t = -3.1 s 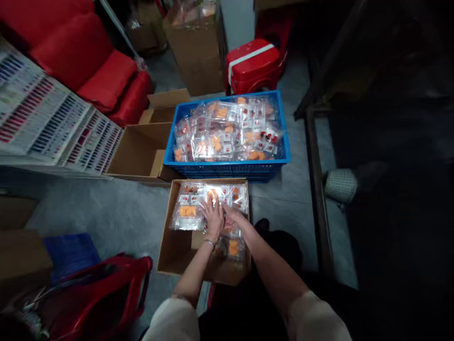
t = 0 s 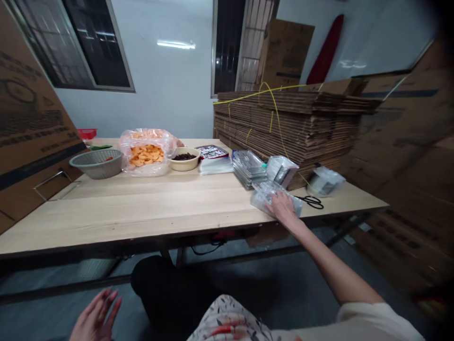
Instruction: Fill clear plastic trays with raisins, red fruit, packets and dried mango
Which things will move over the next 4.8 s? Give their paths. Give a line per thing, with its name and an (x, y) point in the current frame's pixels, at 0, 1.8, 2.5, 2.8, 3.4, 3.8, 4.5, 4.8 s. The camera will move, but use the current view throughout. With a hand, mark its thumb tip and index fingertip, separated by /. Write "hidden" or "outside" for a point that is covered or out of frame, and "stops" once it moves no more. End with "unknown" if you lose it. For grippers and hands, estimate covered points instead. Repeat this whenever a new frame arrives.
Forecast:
thin stack of clear plastic trays: hidden (185, 207) (160, 222) (162, 217) (162, 213) (166, 213) (166, 209) (127, 207)
left hand: (114, 290)/(115, 290) (173, 199)/(175, 199) (153, 213)/(155, 208) (156, 207)/(155, 201) (159, 204)/(155, 200) (168, 207)/(161, 199) (163, 200)/(159, 196) (134, 197)/(125, 190)
right hand: (268, 202)/(270, 200) (188, 202)/(189, 209) (164, 213)/(170, 219) (162, 211)/(166, 217) (162, 211)/(166, 217) (168, 203)/(168, 208) (174, 195)/(174, 201) (190, 188)/(191, 195)

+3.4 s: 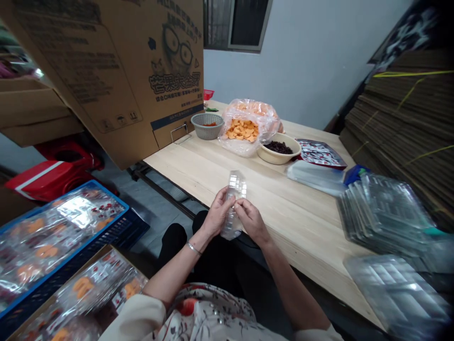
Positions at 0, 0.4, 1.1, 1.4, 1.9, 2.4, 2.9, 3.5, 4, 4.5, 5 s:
thin stack of clear plastic trays: (233, 205) (236, 208) (238, 203) (210, 181) (210, 197) (237, 216) (236, 216) (235, 214) (236, 212) (228, 209) (221, 201)
clear plastic tray: hidden hidden (249, 200) (249, 194) (238, 187) (234, 180) stops
left hand: (235, 196)/(232, 187) (241, 204)/(238, 189) (240, 193)/(237, 184) (218, 175)/(214, 164) (218, 194)/(215, 181) (248, 208)/(247, 195) (248, 207)/(246, 193) (243, 203)/(242, 195) (245, 204)/(245, 194) (234, 194)/(231, 188) (226, 186)/(225, 181)
right hand: (234, 204)/(234, 210) (243, 200)/(240, 202) (252, 195)/(249, 200) (271, 191)/(266, 198) (234, 207)/(238, 198) (248, 201)/(246, 207) (251, 199)/(247, 204) (247, 197)/(246, 206) (247, 198)/(243, 205) (262, 196)/(261, 205) (261, 201)/(261, 202)

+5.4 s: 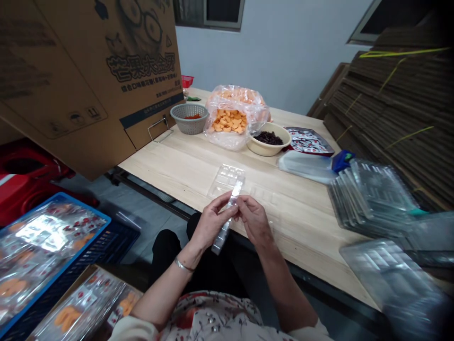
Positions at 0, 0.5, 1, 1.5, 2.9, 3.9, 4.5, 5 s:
thin stack of clear plastic trays: (226, 218) (229, 218) (228, 212) (214, 208) (237, 216) (187, 172) (189, 171) (178, 166)
clear plastic tray: (226, 181) (226, 181) (226, 181) (226, 181) (226, 181) (215, 181) (219, 181) (204, 171)
clear plastic tray: (264, 212) (264, 212) (264, 212) (264, 212) (264, 212) (264, 212) (245, 204) (228, 184)
clear plastic tray: hidden hidden (246, 212) (314, 221) (282, 212) (282, 212) (284, 212) (262, 190)
left hand: (237, 207)/(235, 193) (239, 208)/(234, 193) (233, 194)/(230, 192) (213, 189)/(211, 186) (233, 195)/(243, 193) (177, 167)/(172, 162) (202, 199)/(199, 180) (195, 185)/(194, 176)
right hand: (238, 198)/(234, 202) (238, 198)/(234, 204) (257, 197)/(254, 203) (336, 205)/(330, 209) (250, 197)/(246, 203) (214, 201)/(213, 190) (246, 219)/(255, 203) (219, 197)/(227, 184)

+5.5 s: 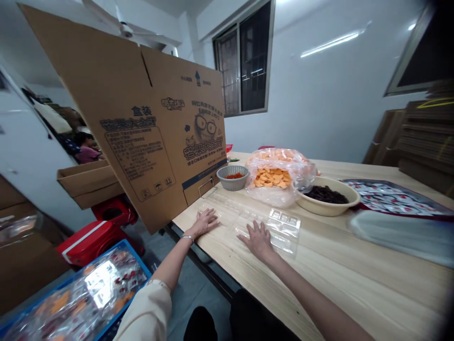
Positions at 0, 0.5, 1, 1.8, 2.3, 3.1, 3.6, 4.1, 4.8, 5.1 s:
thin stack of clear plastic trays: (206, 210) (214, 200) stops
clear plastic tray: (228, 216) (228, 216) (237, 206) (233, 205) stops
clear plastic tray: (252, 224) (254, 216) stops
clear plastic tray: (282, 232) (280, 225) (279, 222) (274, 220) stops
left hand: (219, 223)/(218, 220) (226, 213)/(224, 210) (249, 228)/(243, 216) (328, 320)/(330, 306) outside outside outside outside/(410, 286) outside/(332, 291) outside/(342, 291)
right hand: (240, 235)/(249, 226) (241, 225)/(250, 219) (268, 235)/(276, 228) unknown

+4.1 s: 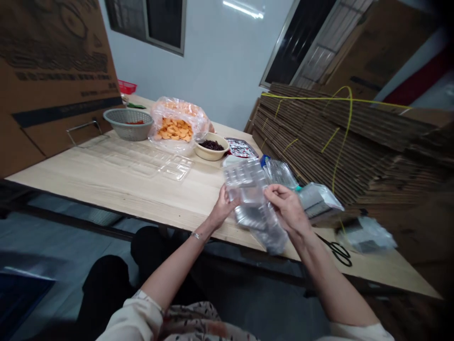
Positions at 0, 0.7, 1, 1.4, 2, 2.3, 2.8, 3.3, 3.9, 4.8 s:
small stack of clear plastic trays: (248, 192) (197, 213) (202, 212) (201, 213) (192, 210) (187, 208) (185, 207) (187, 208) (173, 200) (190, 209)
clear plastic tray: hidden hidden hidden hidden hidden hidden hidden hidden (197, 201) (209, 207)
left hand: (239, 199)/(226, 183) (204, 207)/(194, 195) (210, 208)/(199, 193) (203, 202)/(199, 193) (190, 197)/(187, 191) (196, 198)/(190, 186) (196, 199)/(191, 186) (196, 198)/(192, 186) (177, 189)/(173, 181) (191, 195)/(186, 191)
right hand: (263, 194)/(266, 196) (194, 199)/(196, 205) (201, 197)/(203, 204) (200, 195)/(201, 202) (207, 188)/(208, 196) (196, 190)/(195, 197) (196, 192)/(193, 196) (195, 192)/(192, 196) (210, 181)/(209, 184) (187, 183)/(189, 189)

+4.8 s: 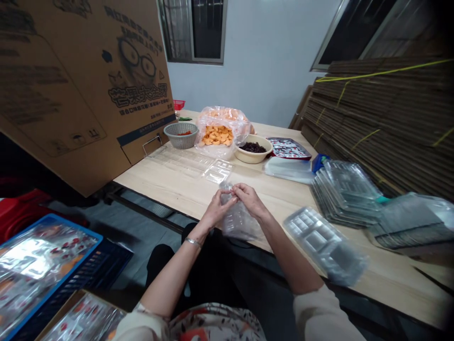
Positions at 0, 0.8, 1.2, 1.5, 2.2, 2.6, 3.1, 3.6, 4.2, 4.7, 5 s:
small stack of clear plastic trays: (234, 212) (234, 212) (235, 212) (240, 211) (242, 213) (245, 218) stops
clear plastic tray: hidden hidden hidden hidden (251, 185) (251, 182) (253, 183) (248, 182) (250, 182) (255, 185) (255, 166)
left hand: (234, 198)/(229, 193) (228, 198)/(227, 198) (231, 205)/(230, 208) (228, 206)/(231, 206) (238, 198)/(236, 195) (240, 205)/(235, 195) (242, 203)/(240, 193) (244, 205)/(237, 192) (239, 199)/(237, 192) (240, 200)/(241, 192) (193, 182)/(191, 172)
right hand: (231, 186)/(232, 192) (229, 231)/(224, 221) (234, 232)/(227, 225) (241, 230)/(230, 226) (241, 226)/(233, 225) (242, 199)/(240, 200) (245, 194)/(243, 200) (245, 193)/(241, 199) (242, 195)/(241, 201) (244, 195)/(242, 201) (262, 173)/(261, 179)

